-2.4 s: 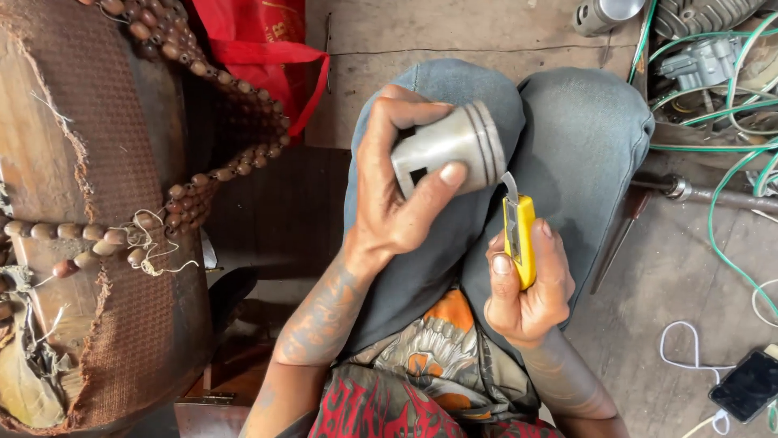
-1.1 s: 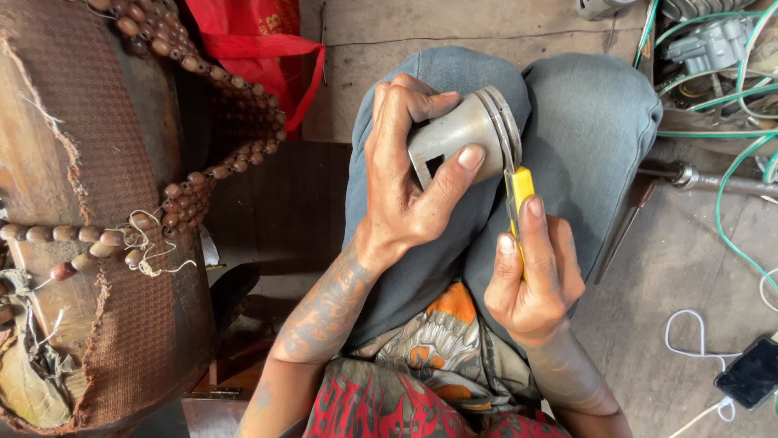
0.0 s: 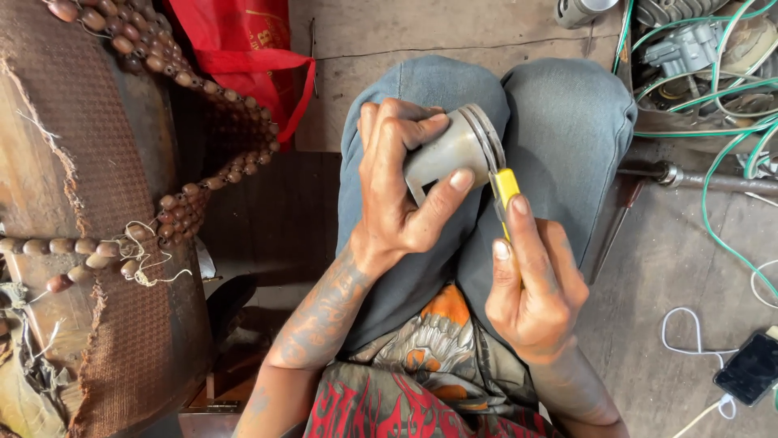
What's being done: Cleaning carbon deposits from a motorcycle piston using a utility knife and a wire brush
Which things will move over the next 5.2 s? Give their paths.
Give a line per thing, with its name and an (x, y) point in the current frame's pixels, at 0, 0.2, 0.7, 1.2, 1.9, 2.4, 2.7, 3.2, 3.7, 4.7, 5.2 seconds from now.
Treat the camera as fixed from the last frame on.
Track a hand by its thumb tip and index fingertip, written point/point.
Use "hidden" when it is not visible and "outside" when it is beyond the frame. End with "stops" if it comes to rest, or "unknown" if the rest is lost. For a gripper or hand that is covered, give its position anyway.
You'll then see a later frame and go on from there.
silver metal piston: (455, 151) (462, 159) (449, 157) (467, 164) (465, 157) (458, 168) (460, 162) (465, 171) (464, 170) (465, 165) (463, 161)
yellow utility knife: (506, 204) (514, 212) (508, 223) (514, 206) (516, 239) (510, 248) (505, 230) (508, 193) (512, 212) (519, 215) (512, 212)
left hand: (463, 174)/(442, 132) (474, 186)/(450, 135) (450, 178)/(435, 137) (475, 187)/(455, 142) (475, 182)/(455, 129) (460, 190)/(443, 147) (461, 186)/(445, 141) (474, 198)/(455, 151) (471, 194)/(451, 147) (470, 190)/(449, 147) (468, 188)/(449, 141)
right hand: (506, 246)/(521, 205) (517, 255)/(530, 211) (510, 263)/(523, 222) (514, 255)/(523, 217) (511, 278)/(531, 232) (511, 285)/(527, 248) (510, 278)/(517, 238) (517, 255)/(520, 205) (520, 270)/(525, 223) (530, 268)/(534, 226) (524, 269)/(526, 225)

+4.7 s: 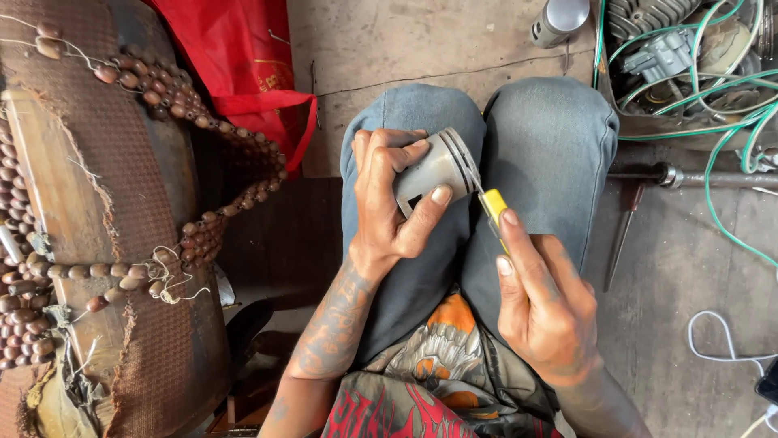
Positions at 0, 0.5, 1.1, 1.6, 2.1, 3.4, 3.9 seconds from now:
silver metal piston: (438, 169) (435, 166) (441, 171) (446, 167) (435, 152) (446, 157) (455, 167)
yellow utility knife: (495, 212) (488, 210) (488, 207) (494, 204) (489, 239) (493, 215) (508, 231)
left hand: (443, 190)/(424, 155) (441, 188)/(423, 150) (448, 194)/(428, 156) (453, 188)/(434, 155) (435, 161)/(417, 138) (433, 164)/(432, 133) (440, 174)/(438, 149)
right hand: (510, 259)/(508, 220) (505, 261)/(501, 219) (503, 258)/(502, 218) (504, 251)/(505, 212) (496, 270)/(495, 235) (498, 248)/(498, 207) (510, 259)/(515, 220)

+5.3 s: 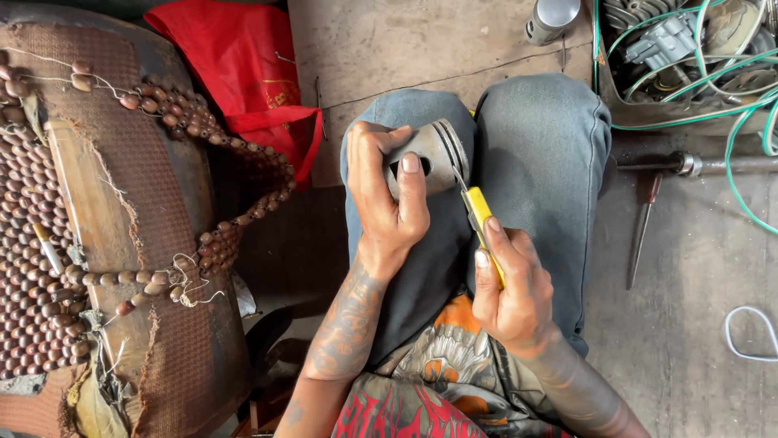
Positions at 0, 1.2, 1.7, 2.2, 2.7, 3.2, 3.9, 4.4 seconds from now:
silver metal piston: (429, 158) (435, 161) (432, 163) (435, 165) (445, 173) (410, 213) (434, 399) outside
yellow utility knife: (480, 224) (480, 200) (477, 198) (484, 208) (495, 223) (626, 274) (700, 316) (672, 329)
left hand: (408, 155)/(412, 142) (425, 169)/(420, 150) (420, 169)/(417, 149) (423, 173)/(421, 150) (433, 182)/(434, 158) (385, 219)/(392, 183) outside/(414, 351) outside/(429, 380)
right hand: (486, 252)/(486, 221) (485, 247)/(491, 209) (488, 242)/(490, 202) (491, 248)/(494, 204) (502, 263)/(508, 221) (618, 301)/(655, 268) (711, 349)/(713, 286) (678, 364)/(675, 289)

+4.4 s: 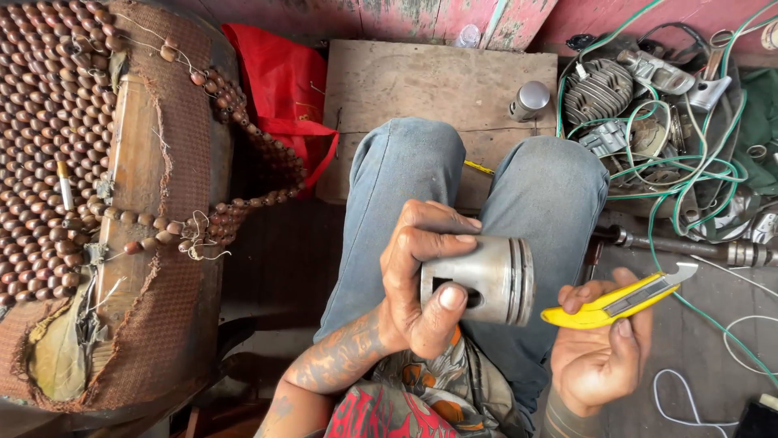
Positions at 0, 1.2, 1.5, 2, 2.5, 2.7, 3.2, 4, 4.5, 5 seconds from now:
silver metal piston: (480, 280) (607, 51) (542, 49) (541, 45) (553, 66) (561, 75) (553, 66) (540, 64) (559, 80) (541, 58)
yellow utility knife: (617, 303) outside (652, 107) (623, 118) (651, 157) (652, 155) (634, 146) (636, 152) (646, 166) (627, 127)
left hand: (453, 291)/(467, 246) (627, 82)/outside (566, 87)/outside (567, 95)/outside (575, 126)/(558, 1) (582, 130)/(568, 10) (580, 107)/(562, 13) (572, 106)/(545, 5) (583, 134)/(569, 24) (574, 86)/(542, 9)
right hand: (622, 327)/(620, 275) outside/(764, 64) (658, 118)/(653, 84) (607, 132)/(644, 92) (635, 174)/(680, 116) (636, 176)/(675, 117) (614, 167)/(654, 113) (615, 170)/(662, 116) (631, 186)/(661, 131) (605, 140)/(655, 96)

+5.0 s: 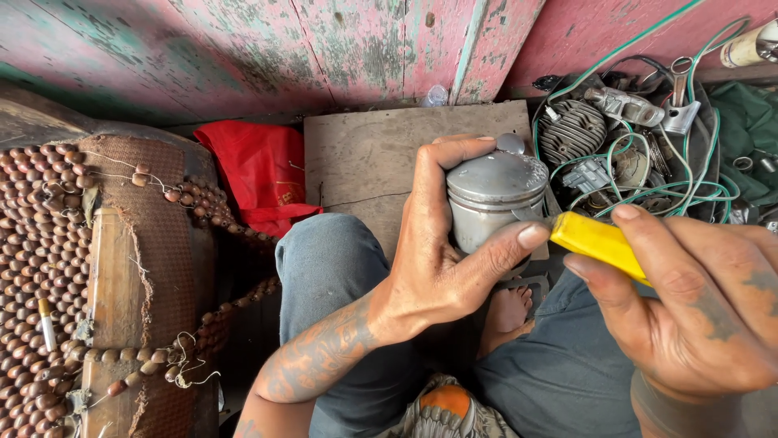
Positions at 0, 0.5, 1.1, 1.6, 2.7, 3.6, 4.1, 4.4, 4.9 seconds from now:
silver metal piston: (496, 202) (508, 207) (510, 214) (530, 231) (518, 217) (541, 218) (531, 211) (532, 215) (522, 211)
yellow utility knife: (601, 246) (621, 266) (627, 273) (640, 268) (629, 261) (638, 261) (626, 259) (620, 262) (607, 265)
left hand: (534, 235)/(489, 150) (548, 254)/(497, 154) (551, 263)/(505, 161) (564, 287)/(545, 187) (549, 265)/(521, 165) (555, 272)/(546, 155) (542, 254)/(532, 146) (546, 258)/(539, 150) (554, 255)/(526, 150)
right hand: (580, 262)/(623, 210) (601, 280)/(647, 234) (612, 291)/(643, 241) (628, 290)/(628, 235) (617, 275)/(625, 235) (638, 278)/(641, 225) (633, 273)/(628, 230) (632, 281)/(618, 236) (598, 282)/(617, 234)

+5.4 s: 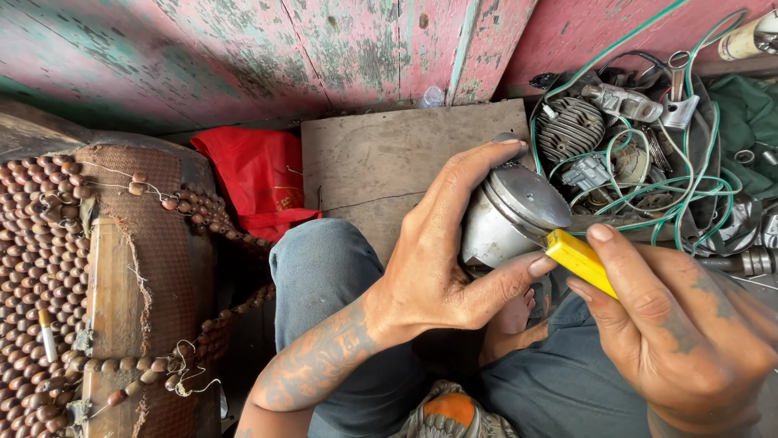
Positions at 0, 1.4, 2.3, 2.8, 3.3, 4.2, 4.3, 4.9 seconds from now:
silver metal piston: (513, 218) (522, 218) (525, 221) (526, 215) (448, 197) (512, 222) (513, 225) (521, 216)
yellow utility knife: (582, 263) (572, 275) (581, 264) (593, 257) (752, 207) (572, 274) (574, 277) (593, 265)
left hand: (545, 263)/(513, 152) (537, 285)/(524, 164) (551, 262)/(527, 167) (560, 245)/(528, 161) (392, 213)/(451, 126) (537, 276)/(512, 161) (539, 280)/(514, 167) (559, 256)/(521, 164)
right hand: (576, 281)/(597, 227) (573, 275)/(591, 250) (579, 270)/(598, 234) (590, 267)/(610, 223) (742, 251)/(711, 268) (573, 284)/(592, 248) (576, 283)/(595, 254) (590, 267)/(613, 237)

